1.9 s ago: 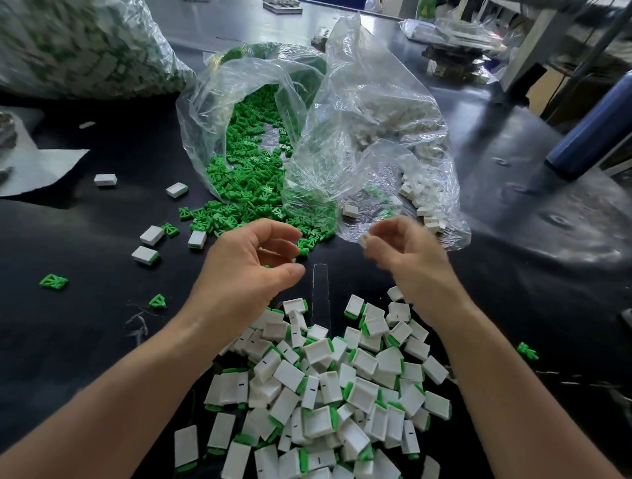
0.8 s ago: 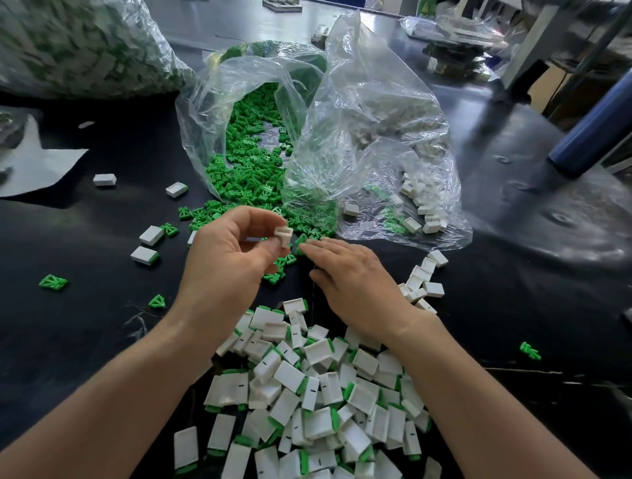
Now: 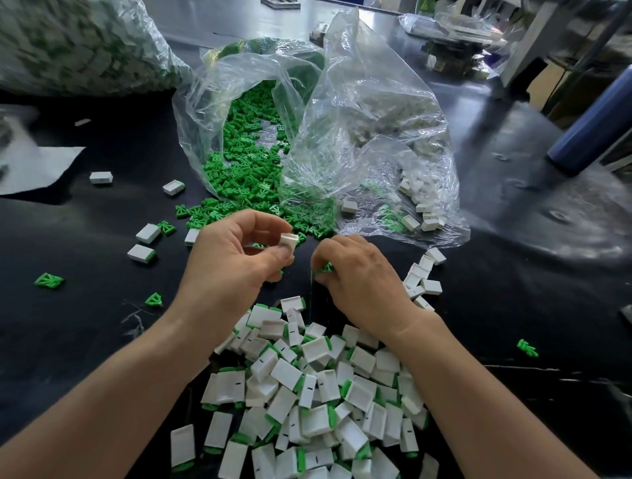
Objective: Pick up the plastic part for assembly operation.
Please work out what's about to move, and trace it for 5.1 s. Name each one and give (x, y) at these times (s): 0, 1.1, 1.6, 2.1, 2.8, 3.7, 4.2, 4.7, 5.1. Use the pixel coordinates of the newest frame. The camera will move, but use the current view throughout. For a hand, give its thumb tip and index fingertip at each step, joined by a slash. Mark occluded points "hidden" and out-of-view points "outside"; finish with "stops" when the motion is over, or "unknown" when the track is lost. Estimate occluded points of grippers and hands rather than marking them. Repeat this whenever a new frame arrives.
white plastic housing: (287, 242) (309, 264) (311, 279) (312, 269) (320, 263) (322, 263) (321, 272) (319, 272) hidden
green plastic clip: (327, 267) (319, 262) (319, 279) (321, 265) (330, 261) (329, 260) (320, 265) hidden hidden
left hand: (297, 242)/(297, 231) (323, 269)/(320, 245) (317, 287)/(325, 245) (323, 281)/(318, 232) (326, 273)/(324, 228) (336, 271)/(328, 226) (319, 271)/(334, 236) (329, 280)/(329, 235) (326, 281)/(327, 231)
right hand: (316, 266)/(309, 261) (316, 261)/(310, 269) (320, 276)/(328, 295) (321, 265)/(324, 283) (337, 238)/(309, 284) (332, 236)/(301, 279) (322, 248)/(310, 286) (324, 251)/(295, 289) (324, 251)/(312, 285)

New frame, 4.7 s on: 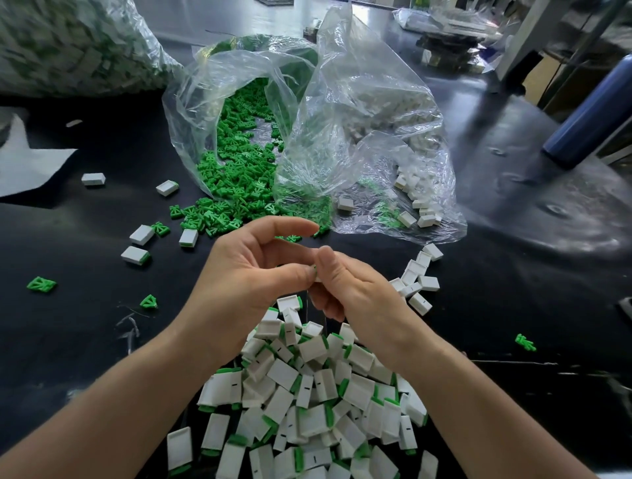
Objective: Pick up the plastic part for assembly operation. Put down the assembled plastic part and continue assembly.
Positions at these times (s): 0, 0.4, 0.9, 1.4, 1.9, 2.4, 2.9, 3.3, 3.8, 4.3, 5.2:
green plastic clip: hidden hidden hidden hidden (318, 257) (319, 270) (320, 281) hidden hidden hidden hidden
white plastic housing: (416, 269) (416, 269) (416, 269) (416, 269) (416, 269) (416, 269) (416, 269) (416, 269) (414, 267) (321, 273) (297, 258)
left hand: (325, 279)/(324, 233) (321, 279)/(321, 229) (315, 280)/(320, 231) (326, 287)/(323, 233) (320, 271)/(312, 225) (325, 285)/(318, 227) (324, 282)/(324, 249) (310, 258)/(314, 252) (305, 256)/(311, 248) (317, 284)/(320, 248) (309, 270)/(304, 256)
right hand: (319, 250)/(291, 288) (318, 250)/(307, 284) (311, 249)/(301, 278) (314, 242)/(290, 287) (322, 243)/(316, 251) (313, 263)/(318, 274) (321, 257)/(326, 271) (408, 241)/(399, 234) (414, 258)/(407, 256) (320, 271)/(326, 262) (321, 262)/(312, 243)

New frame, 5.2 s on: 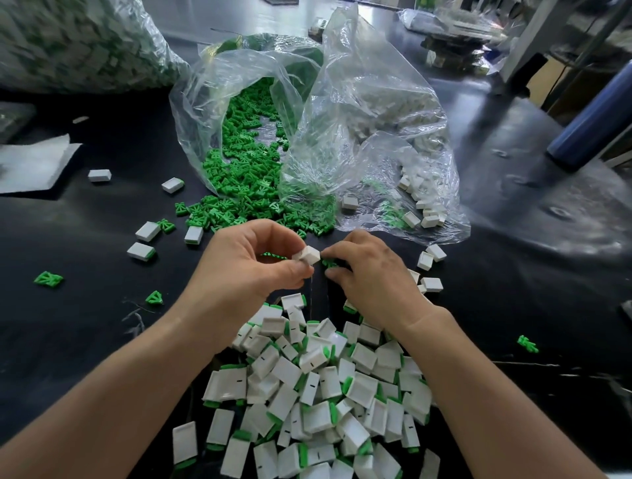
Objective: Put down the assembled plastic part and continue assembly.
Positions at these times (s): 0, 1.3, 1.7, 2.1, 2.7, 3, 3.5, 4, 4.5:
white plastic housing: (308, 256) (311, 263) (312, 264) (311, 263) (310, 275) (311, 282) (312, 277) (317, 266) (327, 269)
green plastic clip: (329, 263) (320, 259) (317, 263) (319, 261) (318, 276) (317, 286) (323, 275) (334, 260) (330, 267)
left hand: (314, 269)/(309, 255) (319, 269)/(325, 250) (322, 274)/(325, 250) (324, 275)/(325, 246) (319, 287)/(330, 243) (316, 290)/(336, 244) (323, 294)/(336, 235) (327, 283)/(332, 233) (333, 280)/(346, 227)
right hand: (325, 261)/(315, 242) (317, 256)/(317, 248) (314, 262)/(316, 256) (316, 257)/(314, 268) (318, 274)/(329, 291) (316, 281)/(326, 295) (319, 280)/(327, 296) (340, 232)/(292, 290) (331, 241)/(308, 290)

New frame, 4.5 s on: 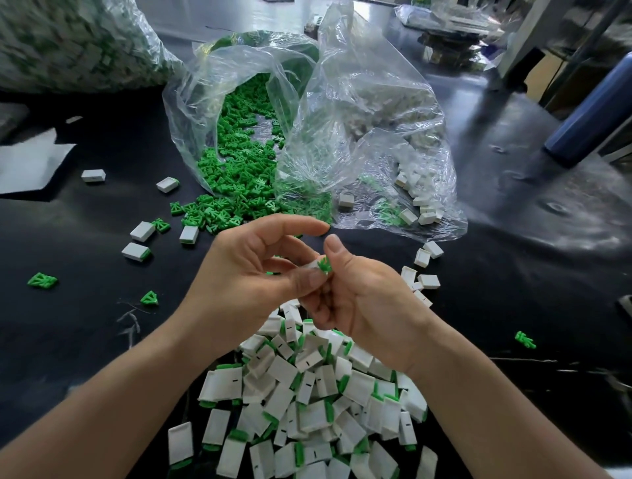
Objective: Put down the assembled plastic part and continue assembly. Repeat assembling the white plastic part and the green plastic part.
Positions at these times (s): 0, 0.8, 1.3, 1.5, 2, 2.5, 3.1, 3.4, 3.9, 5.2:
white plastic housing: (315, 267) (320, 271) (318, 278) (315, 274) hidden hidden (320, 270) (324, 284) hidden hidden
white plastic housing: (422, 258) (422, 258) (422, 258) (422, 258) (422, 258) (422, 258) (422, 258) (422, 258) (422, 258) (320, 266)
left hand: (328, 278)/(341, 224) (321, 269)/(331, 225) (318, 273)/(336, 235) (331, 281)/(333, 225) (318, 276)/(319, 203) (318, 276)/(319, 205) (322, 264)/(319, 215) (338, 292)/(340, 242) (301, 239)/(309, 227) (332, 280)/(326, 262)
right hand: (326, 239)/(303, 289) (323, 239)/(296, 289) (321, 244)/(303, 296) (319, 245)/(309, 293) (320, 245)/(280, 254) (321, 242)/(279, 253) (335, 224)/(295, 295) (345, 225)/(343, 263) (413, 235)/(410, 231) (313, 254)/(316, 261)

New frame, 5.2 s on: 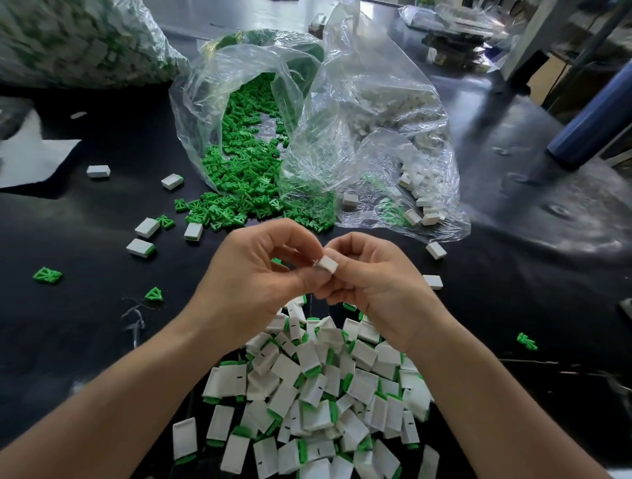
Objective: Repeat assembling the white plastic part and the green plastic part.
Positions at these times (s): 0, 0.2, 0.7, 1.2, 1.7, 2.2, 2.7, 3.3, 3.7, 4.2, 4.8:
white plastic housing: (327, 265) (297, 229) (285, 231) (301, 251) (312, 249) (314, 254) (313, 266) (315, 284) (322, 267) (324, 261) (327, 262)
green plastic clip: hidden hidden hidden (330, 241) (329, 247) (326, 250) (323, 266) (323, 286) (331, 267) (335, 263) (332, 257)
left hand: (337, 279)/(332, 260) (311, 237)/(296, 230) (301, 240)/(293, 226) (310, 255)/(318, 237) (313, 266)/(310, 244) (323, 268)/(320, 248) (327, 276)/(322, 242) (324, 295)/(336, 250) (331, 282)/(333, 238) (335, 276)/(336, 233) (331, 265)/(332, 224)
right hand: (317, 252)/(321, 259) (319, 252)/(316, 258) (307, 229)/(291, 218) (328, 241)/(321, 235) (329, 242)/(324, 234) (324, 248)/(317, 247) (321, 254)/(328, 281) (326, 281)/(333, 295) (330, 246)/(339, 288) (339, 237)/(293, 284) (336, 236)/(295, 277)

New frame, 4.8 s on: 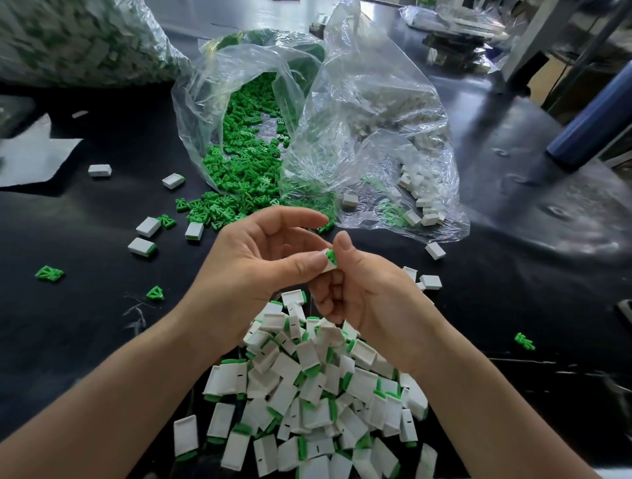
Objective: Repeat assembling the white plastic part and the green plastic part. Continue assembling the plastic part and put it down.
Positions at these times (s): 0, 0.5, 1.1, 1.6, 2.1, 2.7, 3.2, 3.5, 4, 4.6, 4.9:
white plastic housing: (327, 262) (322, 272) (324, 276) hidden hidden hidden (327, 281) (324, 272) (324, 277) hidden hidden
green plastic clip: (332, 257) (322, 263) hidden hidden hidden hidden (328, 270) (329, 260) (330, 271) hidden hidden
left hand: (331, 265)/(332, 225) (335, 282)/(337, 236) (328, 276)/(338, 236) (333, 290)/(331, 232) (324, 285)/(332, 235) (335, 306)/(339, 242) (336, 304)/(335, 232) (323, 271)/(327, 225) (331, 286)/(334, 231) (345, 281)/(351, 259) (306, 251)/(312, 241)
right hand: (336, 237)/(295, 276) (327, 249)/(307, 287) (324, 248)/(312, 292) (322, 252)/(292, 270) (321, 253)/(289, 270) (318, 257)/(303, 288) (327, 242)/(291, 295) (340, 234)/(328, 282) (322, 267)/(326, 274) (419, 227)/(418, 227) (427, 242)/(435, 235)

